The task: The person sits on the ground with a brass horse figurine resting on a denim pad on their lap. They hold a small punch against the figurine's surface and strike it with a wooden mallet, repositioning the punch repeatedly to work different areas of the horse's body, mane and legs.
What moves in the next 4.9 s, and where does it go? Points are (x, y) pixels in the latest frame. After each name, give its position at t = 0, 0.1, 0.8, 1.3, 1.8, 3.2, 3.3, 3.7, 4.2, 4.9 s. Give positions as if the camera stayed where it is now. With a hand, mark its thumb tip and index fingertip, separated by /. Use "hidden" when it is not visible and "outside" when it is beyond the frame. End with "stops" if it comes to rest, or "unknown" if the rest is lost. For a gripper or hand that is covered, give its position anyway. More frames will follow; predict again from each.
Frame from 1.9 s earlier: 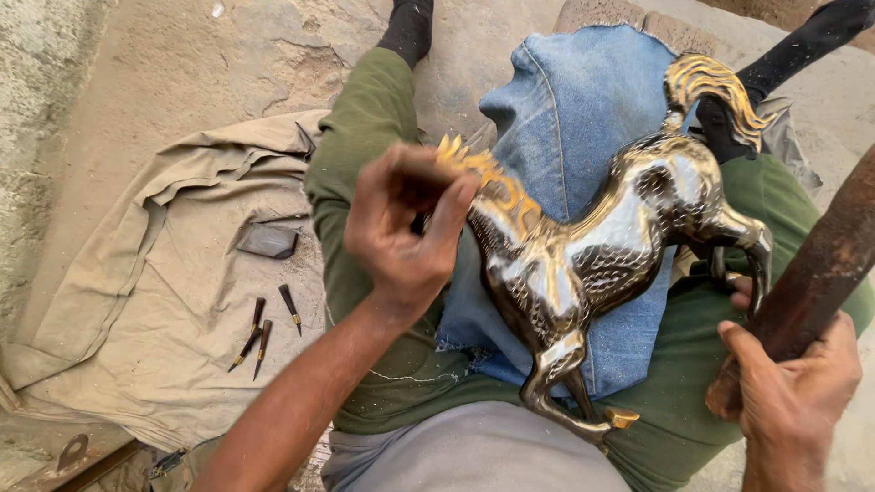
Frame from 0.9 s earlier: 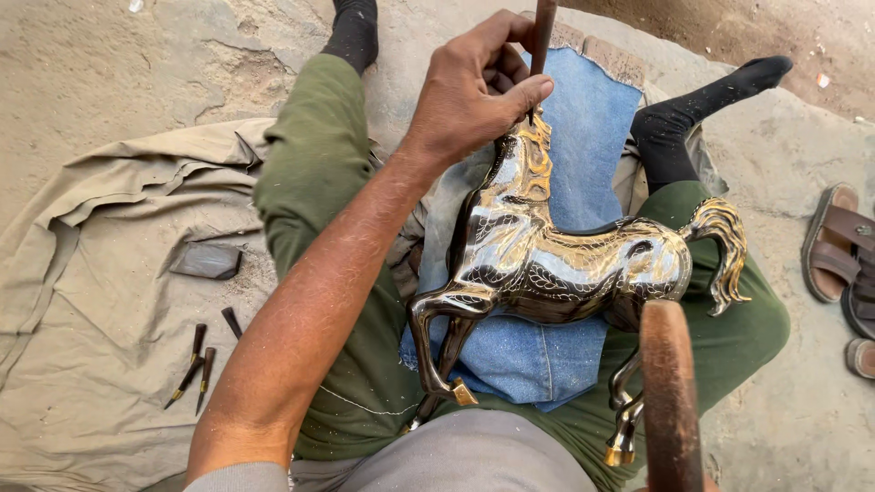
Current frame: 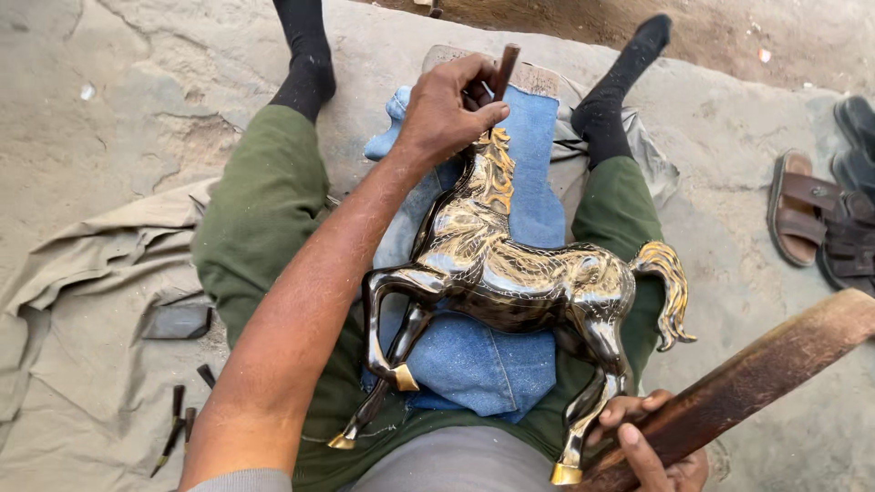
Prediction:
brass horse figurine: (520, 284) (516, 284) (521, 285) (525, 302) (525, 285) (527, 253) stops
small brown-handled punch: (503, 79) (493, 75) hidden hidden hidden (464, 159) (469, 185) (492, 264) (530, 284) (533, 303)
flat wooden mallet: (731, 390) (737, 386) (731, 436) (734, 441) (737, 445) (767, 300) (772, 369) (704, 374) (732, 393) (652, 382)
blue denim pad: (513, 239) (513, 239) (513, 239) (500, 235) (531, 215) (516, 208) stops
left hand: (522, 98)/(511, 71) (513, 98)/(500, 66) (410, 220)/(481, 155) (432, 223)/(445, 156) (467, 171)/(496, 123) (447, 206)/(463, 154) (453, 228)/(466, 179) (466, 297)/(496, 247) (514, 300)/(539, 278) (522, 299)/(536, 292)
right hand: (628, 435)/(648, 408) (623, 421)/(649, 400) (587, 404)/(611, 404) (591, 428)/(620, 434) (594, 423)/(609, 422) (705, 369)/(726, 348) (694, 374)/(717, 331) (643, 399)/(682, 346) (633, 453)/(665, 425) (625, 464)/(650, 440)

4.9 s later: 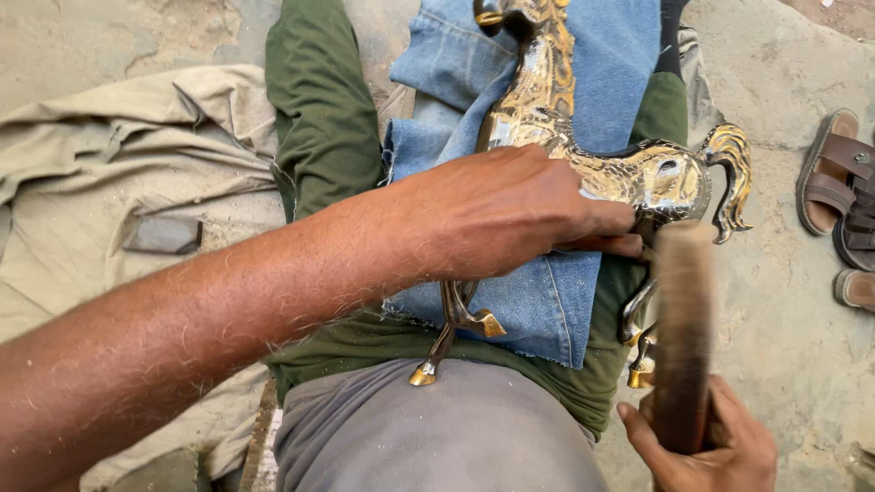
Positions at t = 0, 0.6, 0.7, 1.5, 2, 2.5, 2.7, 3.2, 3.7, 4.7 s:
small brown-handled punch: (602, 245) (593, 240) (591, 238) (573, 232) (566, 229) (563, 230) (560, 222) (552, 219) (538, 217) (517, 209)
flat wooden mallet: (682, 339) (755, 386) (665, 328) (748, 355) (669, 328) (680, 321) (752, 326) (823, 363) (689, 304) (705, 290)
left hand: (590, 239)/(605, 233) (574, 246)/(592, 228) (574, 248)/(592, 225) (531, 234)/(595, 218) (532, 237)/(588, 224) (516, 240)/(587, 209) (521, 242)/(582, 205) (511, 237)/(578, 190) (510, 238)/(565, 190) (499, 228)/(543, 195)
right hand: (640, 415)/(670, 395) (646, 394)/(682, 387) (615, 406)/(648, 382) (642, 391)/(672, 382) (638, 405)/(674, 377) (654, 391)/(695, 365) (670, 374)/(714, 356) (681, 375)/(716, 372) (686, 384)/(728, 360) (680, 356)/(738, 343)

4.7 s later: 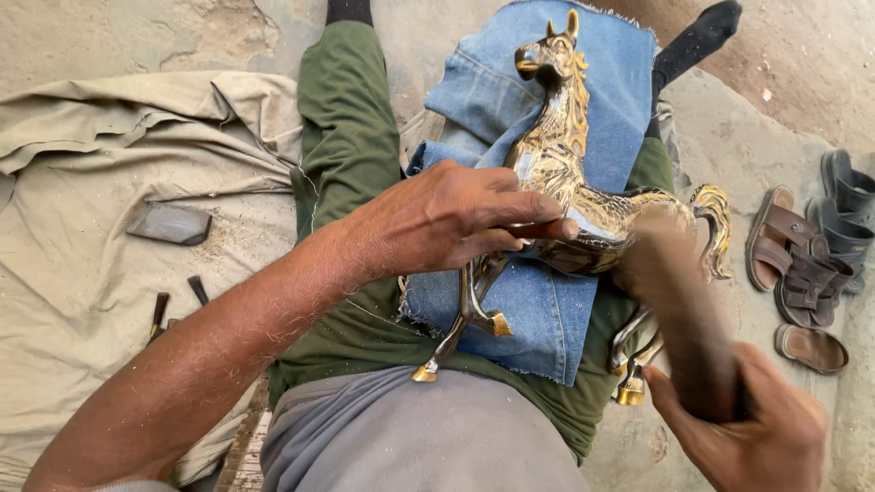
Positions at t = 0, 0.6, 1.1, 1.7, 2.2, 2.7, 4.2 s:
small brown-handled punch: (541, 230) (529, 228) (502, 180) (508, 197) (527, 218) (515, 204) (499, 200)
flat wooden mallet: (684, 321) (791, 351) (674, 257) (673, 236) (710, 239) (725, 297) (583, 208)
left hand: (521, 245)/(567, 219) (512, 247)/(553, 213) (500, 220)/(518, 154) (495, 234)/(527, 179) (501, 239)/(544, 199) (496, 235)/(519, 177) (484, 236)/(502, 176)
right hand: (660, 379)/(711, 369) (673, 369)/(704, 363) (641, 352)/(674, 331) (660, 307)/(691, 251) (664, 323)/(665, 293) (671, 301)/(670, 249) (634, 242)/(646, 222)

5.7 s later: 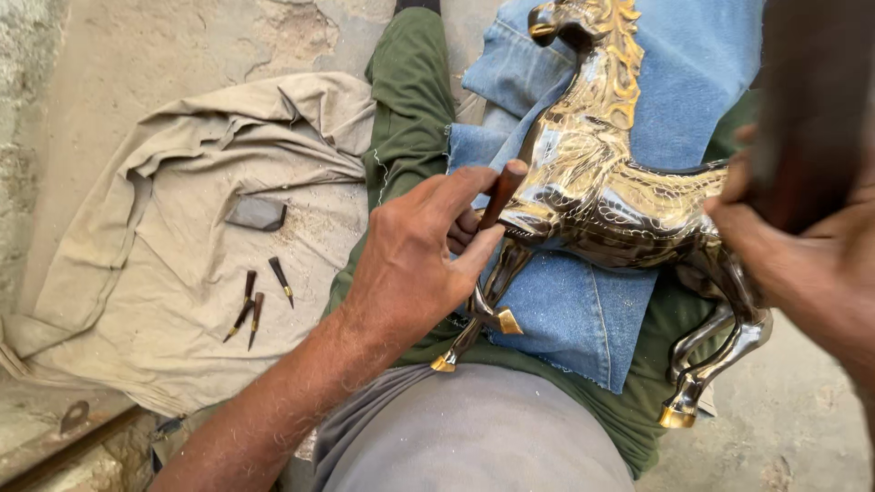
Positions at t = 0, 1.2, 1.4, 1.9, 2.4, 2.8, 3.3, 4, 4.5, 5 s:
small brown-handled punch: (500, 195) (530, 160) (538, 170) (534, 186) (508, 163) (518, 184) (513, 192) (516, 190) (513, 199) (509, 206)
flat wooden mallet: (813, 109) outside outside (854, 146) outside outside outside outside outside outside
left hand: (499, 234)/(499, 174) (506, 208)/(537, 128) (512, 213)/(562, 138) (506, 225)/(563, 162) (499, 211)/(515, 132) (497, 223)/(523, 149) (495, 225)/(522, 157) (501, 224)/(524, 156) (499, 235)/(522, 168) (497, 237)/(511, 172)
right hand: (703, 204)/(726, 142) (791, 230)/(826, 219) (806, 249)/(843, 193) (808, 267)/(839, 214) (829, 258)/(837, 238) (839, 252)/outside (810, 243)/(838, 220) (784, 234)/(818, 191) (779, 257)/(805, 219) (803, 257)/(825, 238)

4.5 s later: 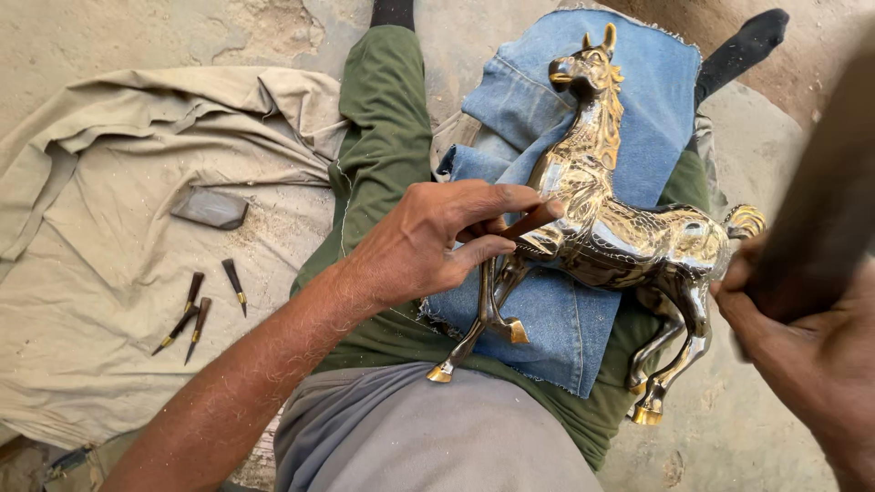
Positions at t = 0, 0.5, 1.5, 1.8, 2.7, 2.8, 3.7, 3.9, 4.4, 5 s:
small brown-handled punch: (530, 221) (526, 228) (527, 227) (530, 241) (504, 226) (495, 227) (503, 227) (509, 231) (495, 225) (480, 230)
flat wooden mallet: (820, 205) (816, 220) (702, 228) (783, 218) (680, 221) (625, 229) (762, 222) (729, 172) (658, 192) (752, 148)
left hand: (510, 253)/(546, 196) (508, 254)/(536, 198) (508, 262)/(540, 205) (513, 268)/(544, 215) (503, 267)/(509, 205) (500, 265)/(502, 204) (500, 267)/(500, 207) (504, 269)/(507, 214) (496, 265)/(493, 209) (492, 265)/(476, 217)
right hand: (722, 285)/(742, 258) (734, 286)/(751, 272) (737, 308)/(744, 282) (730, 289)/(742, 287) (721, 305)/(732, 282) (699, 299)/(705, 264) (701, 235)/(716, 236) (705, 276)/(722, 282) (710, 276)/(701, 245) (713, 198)/(707, 169)

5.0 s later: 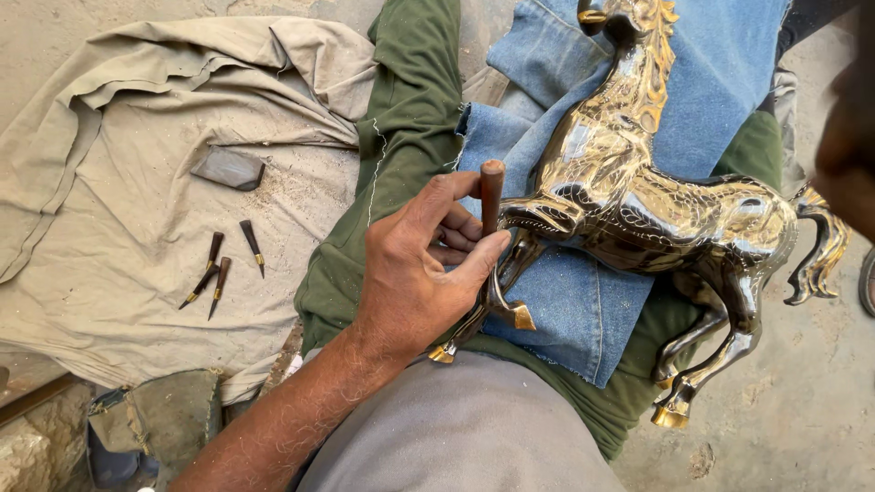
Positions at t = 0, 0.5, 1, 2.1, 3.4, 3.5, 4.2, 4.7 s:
small brown-handled punch: (491, 198) (514, 211) (508, 208) (509, 215) (508, 223) (509, 223) (508, 237) (504, 233)
flat wooden mallet: (855, 102) (806, 112) (838, 112) (721, 184) (682, 231) (712, 163) (699, 231) (689, 215)
left hand: (502, 239)/(487, 183) (511, 252)/(513, 188) (509, 251)/(503, 182) (510, 257)/(505, 190) (512, 265)/(506, 201) (513, 262)/(508, 201) (509, 276)/(506, 208) (511, 274)/(505, 212)
right hand: (791, 167)/(787, 131) (803, 261)/(793, 235) (780, 244)/(793, 219) (778, 292)/(796, 273) (798, 295)/(787, 262) (793, 265)/(799, 250) (793, 256)/(803, 224) (807, 289)/(790, 242)

